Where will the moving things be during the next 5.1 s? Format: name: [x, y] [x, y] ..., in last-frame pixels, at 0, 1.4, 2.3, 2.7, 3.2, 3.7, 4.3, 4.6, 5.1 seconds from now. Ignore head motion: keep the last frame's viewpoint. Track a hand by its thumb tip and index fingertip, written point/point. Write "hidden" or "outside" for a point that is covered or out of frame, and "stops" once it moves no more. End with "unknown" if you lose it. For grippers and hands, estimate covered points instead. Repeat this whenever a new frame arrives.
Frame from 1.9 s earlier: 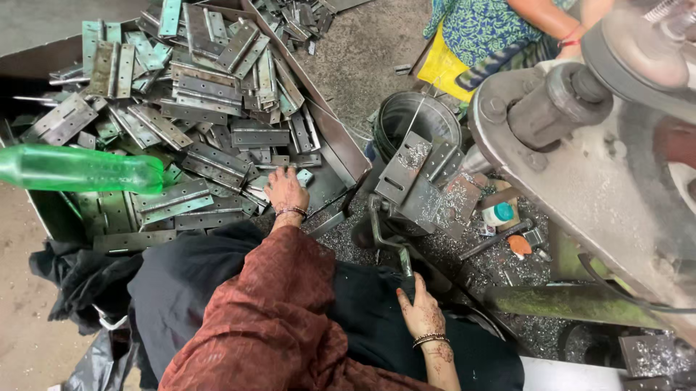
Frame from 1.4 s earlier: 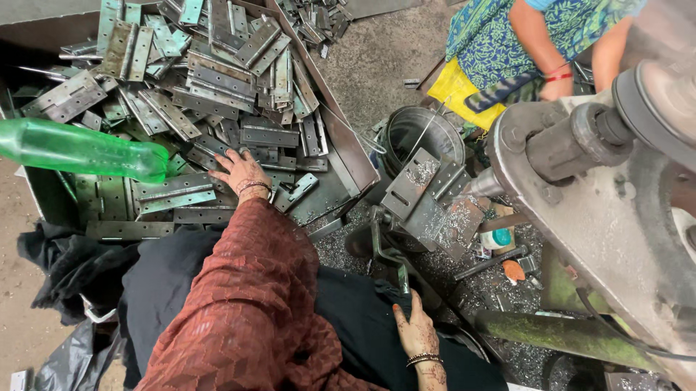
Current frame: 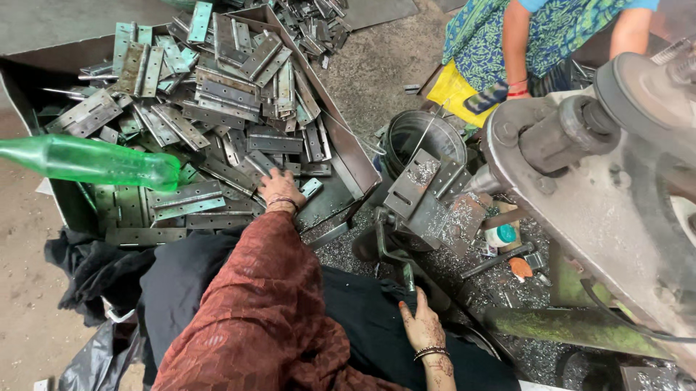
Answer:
bent metal lever handle: [409, 276] [417, 276] [426, 276] [425, 272] [421, 270] [423, 269] [410, 277] stops
steel hinge: [264, 167] [395, 178] [430, 226] [428, 220] [428, 212] stops
left hand: [298, 194]/[288, 175] [387, 202]/[390, 171] [418, 258]/[426, 225] [414, 249]/[417, 226] [409, 233]/[419, 215] [405, 235]/[415, 216] [413, 235]/[417, 217] [411, 233]/[416, 218] [412, 230]/[412, 218]

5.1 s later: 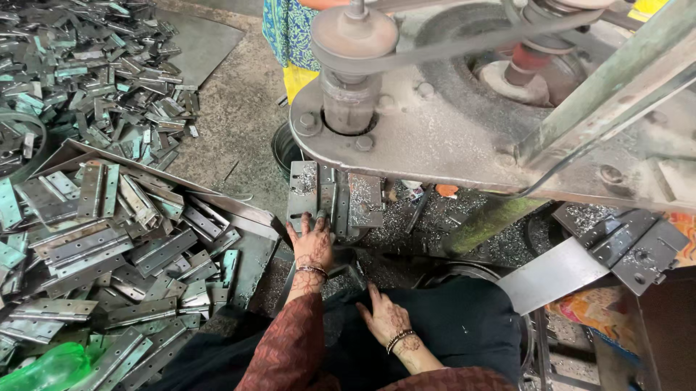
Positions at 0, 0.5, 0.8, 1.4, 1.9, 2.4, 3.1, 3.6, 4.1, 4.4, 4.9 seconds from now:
bent metal lever handle: [360, 272] [358, 267] [359, 264] [359, 275] [362, 282] [358, 266] [362, 272] [374, 270] [359, 272] stops
steel hinge: [334, 205] [332, 190] [332, 194] [334, 195] [337, 192] [334, 184] [335, 182] [336, 208] [335, 209] [335, 213] [336, 235]
left hand: [332, 234]/[328, 223] [328, 226]/[329, 212] [327, 225]/[328, 213] [331, 228]/[328, 214] [332, 218]/[331, 203] [328, 209]/[327, 196] [330, 207]/[330, 197] [331, 249]/[328, 239] [327, 245]/[327, 222] [329, 242]/[329, 229] [318, 244]/[314, 234]
right hand: [357, 305]/[371, 280] [357, 302]/[371, 280] [355, 295]/[370, 271] [358, 305]/[372, 281] [363, 310]/[375, 288] [354, 295]/[369, 274] [361, 304]/[375, 281] [361, 297]/[372, 272] [359, 302]/[368, 275] [364, 304]/[373, 273] [363, 253]/[370, 232]

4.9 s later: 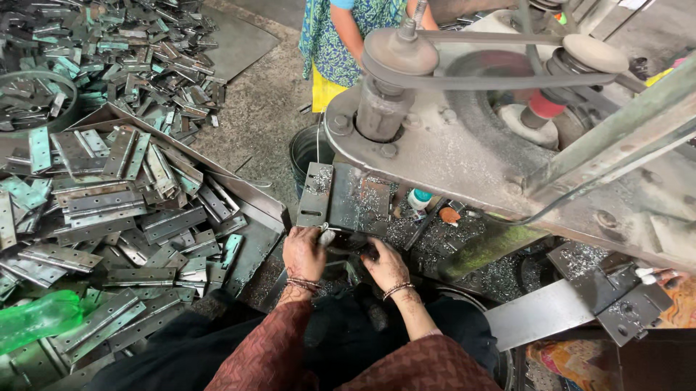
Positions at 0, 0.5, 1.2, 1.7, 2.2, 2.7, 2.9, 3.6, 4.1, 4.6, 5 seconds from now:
bent metal lever handle: [353, 276] [353, 276] [351, 276] [350, 287] [345, 285] [348, 273] [348, 280] [347, 281] [345, 288] [352, 272] [353, 273]
steel hinge: [339, 236] [346, 225] [340, 217] [341, 210] [335, 194] [339, 191] [338, 189] [338, 182] stops
left hand: [321, 240]/[319, 230] [318, 222]/[310, 205] [329, 235]/[338, 221] [333, 238]/[334, 224] [335, 223]/[332, 215] [339, 230]/[335, 220] [340, 224]/[335, 215] [337, 217]/[335, 208] [335, 213]/[330, 203] [225, 256]/[214, 244] [184, 261]/[173, 245]
right hand: [361, 257]/[370, 239] [365, 244]/[366, 230] [354, 309]/[366, 281] [349, 313]/[365, 290] [345, 315]/[358, 293] [351, 300]/[364, 279] [347, 312]/[360, 289] [348, 305]/[361, 283] [347, 314]/[360, 292] [354, 297]/[364, 275] [356, 299]/[367, 277]

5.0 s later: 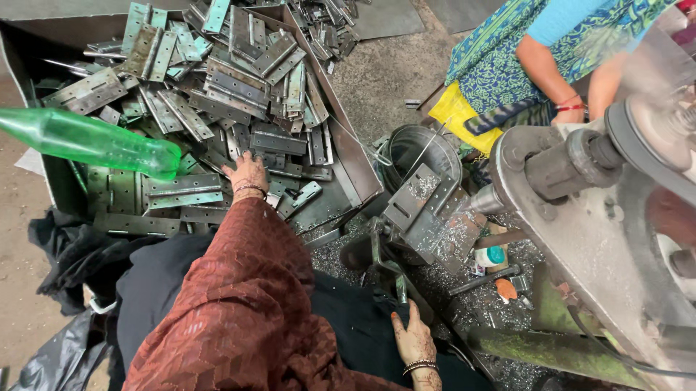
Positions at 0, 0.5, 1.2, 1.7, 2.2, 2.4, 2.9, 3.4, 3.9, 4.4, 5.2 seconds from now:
steel hinge: hidden [269, 163] [374, 182] [417, 232] [428, 219] [428, 219] [427, 218] [434, 212] [432, 213] [433, 210] [437, 208]
left hand: [260, 178]/[259, 159] [273, 189]/[286, 172] [354, 192]/[375, 184] [388, 256]/[406, 248] [394, 240]/[422, 234] [399, 241]/[420, 233] [411, 238]/[406, 234] [417, 235]/[412, 232] [411, 239]/[407, 236] [412, 232]/[409, 232] [420, 229]/[418, 220]
right hand: [394, 313]/[411, 299] [394, 315]/[411, 301] [389, 312]/[407, 297] [389, 313]/[408, 298] [389, 312]/[407, 301] [380, 315]/[399, 304] [390, 311]/[409, 297] [387, 313]/[405, 301] [377, 319]/[398, 305] [382, 313]/[403, 300] [385, 314]/[406, 301]

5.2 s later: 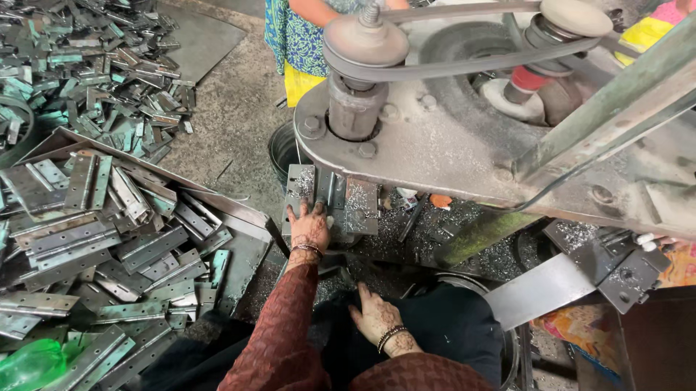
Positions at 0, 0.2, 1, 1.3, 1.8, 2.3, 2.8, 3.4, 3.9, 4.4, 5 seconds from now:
steel hinge: [332, 191] [331, 188] [332, 194] [337, 216] [339, 229] [327, 238] [351, 224] [332, 217] [330, 209] [329, 203] [329, 199]
left hand: [331, 220]/[326, 212] [328, 213]/[326, 206] [329, 232]/[326, 226] [332, 250]/[328, 235] [326, 257]/[329, 241] [318, 248]/[320, 230] [314, 222]/[301, 206] [322, 248]/[326, 230] [323, 241]/[325, 228] [325, 228]/[323, 219] [331, 234]/[326, 219]
right hand: [353, 312]/[364, 284] [354, 315]/[366, 288] [352, 305]/[363, 280] [353, 313]/[363, 286] [356, 311]/[366, 284] [356, 286]/[363, 270] [374, 235]/[378, 223] [349, 302]/[359, 271] [351, 318]/[363, 294] [351, 319]/[364, 292] [355, 311]/[365, 282]

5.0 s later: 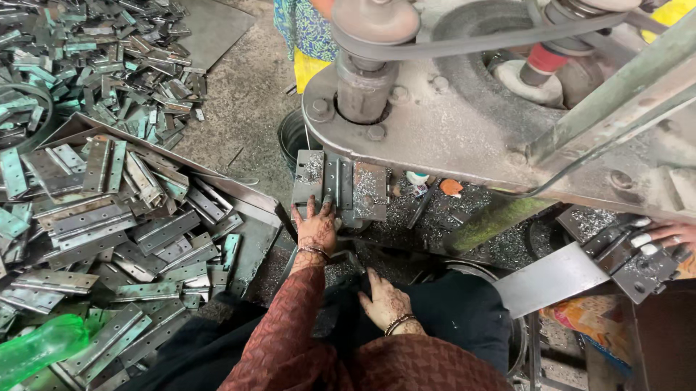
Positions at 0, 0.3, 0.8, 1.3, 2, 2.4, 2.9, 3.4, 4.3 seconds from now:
steel hinge: [338, 186] [342, 183] [342, 176] [338, 163] stops
steel hinge: hidden hidden hidden hidden hidden hidden hidden [160, 279] [323, 200]
left hand: [339, 221]/[334, 206] [338, 212]/[337, 199] [330, 210]/[334, 198] [335, 197]/[333, 186] [244, 277]/[236, 268] [280, 303]/[274, 297] [219, 256]/[215, 254] [179, 273]/[171, 273] [306, 229]/[316, 209]
right hand: [362, 297]/[372, 270] [359, 307]/[372, 281] [360, 296]/[372, 271] [361, 299]/[373, 277] [363, 292]/[370, 267] [367, 286]/[375, 264] [369, 285]/[380, 262] [370, 285]/[379, 261] [368, 295]/[380, 269]

